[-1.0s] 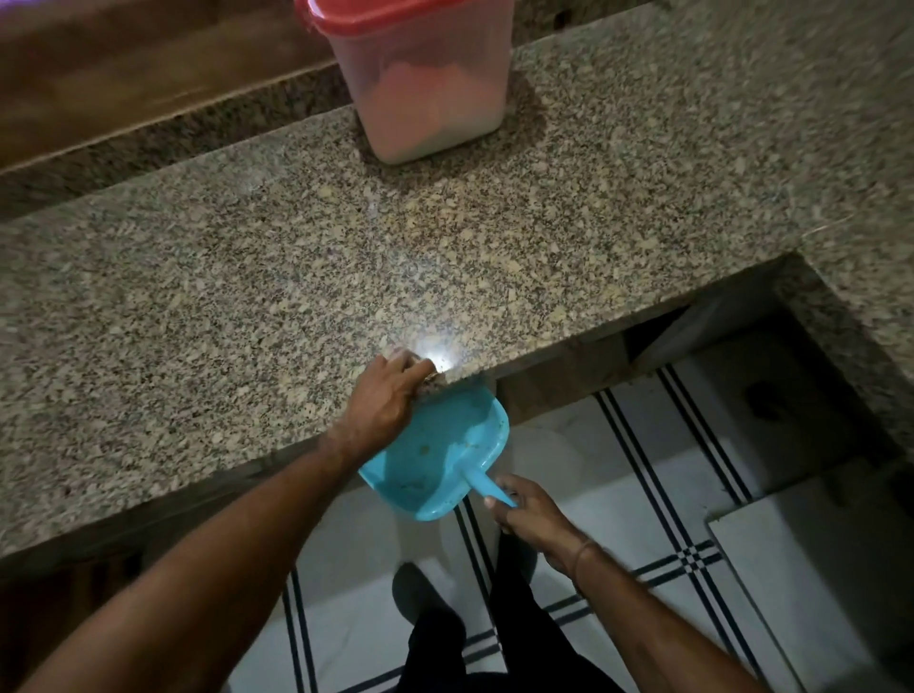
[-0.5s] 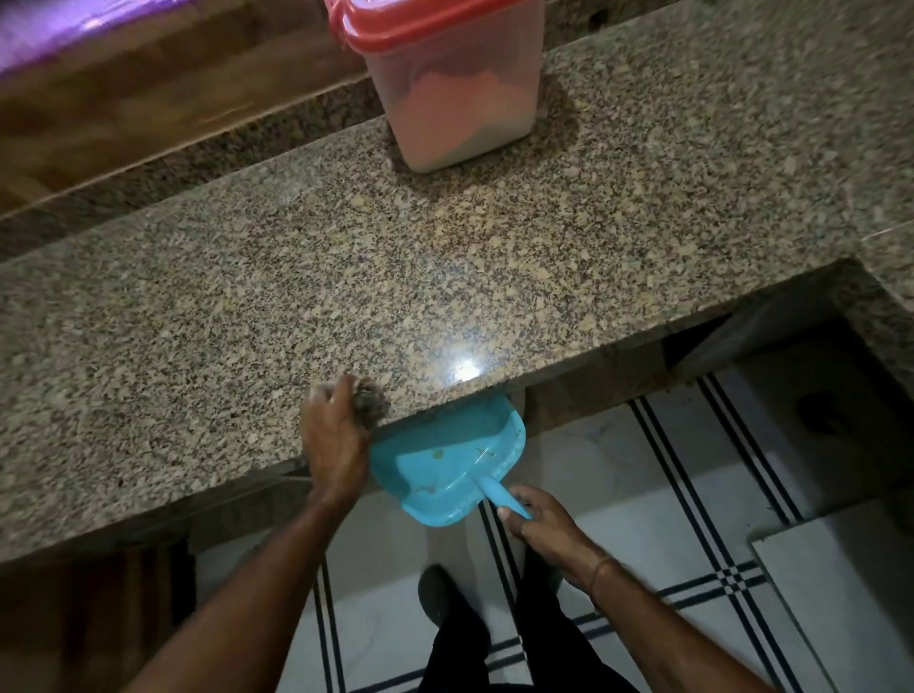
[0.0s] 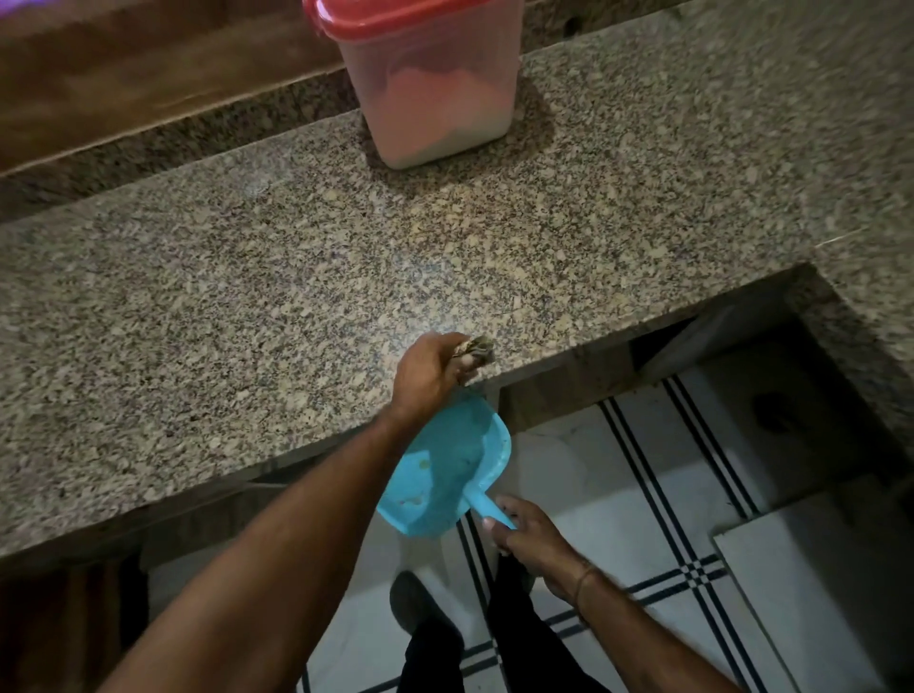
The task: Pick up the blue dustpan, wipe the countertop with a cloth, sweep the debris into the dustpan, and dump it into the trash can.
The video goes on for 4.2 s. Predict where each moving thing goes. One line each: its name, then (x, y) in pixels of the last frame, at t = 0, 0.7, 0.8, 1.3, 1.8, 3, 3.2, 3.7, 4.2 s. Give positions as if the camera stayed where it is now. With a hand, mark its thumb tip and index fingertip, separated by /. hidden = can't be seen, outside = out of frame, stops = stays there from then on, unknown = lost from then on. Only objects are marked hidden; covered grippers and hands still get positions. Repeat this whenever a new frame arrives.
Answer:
blue plastic dustpan: (446, 466) (412, 484) (391, 498) outside outside outside outside stops
frayed grey-brown cloth: (468, 356) (416, 460) (395, 472) outside outside outside outside outside outside
left hand: (472, 353)/(468, 356) (412, 463)/(408, 459) (384, 479)/(393, 470) outside outside outside outside outside outside
right hand: (487, 520)/(487, 520) (460, 533)/(456, 532) (447, 549)/(447, 548) outside outside outside outside outside outside

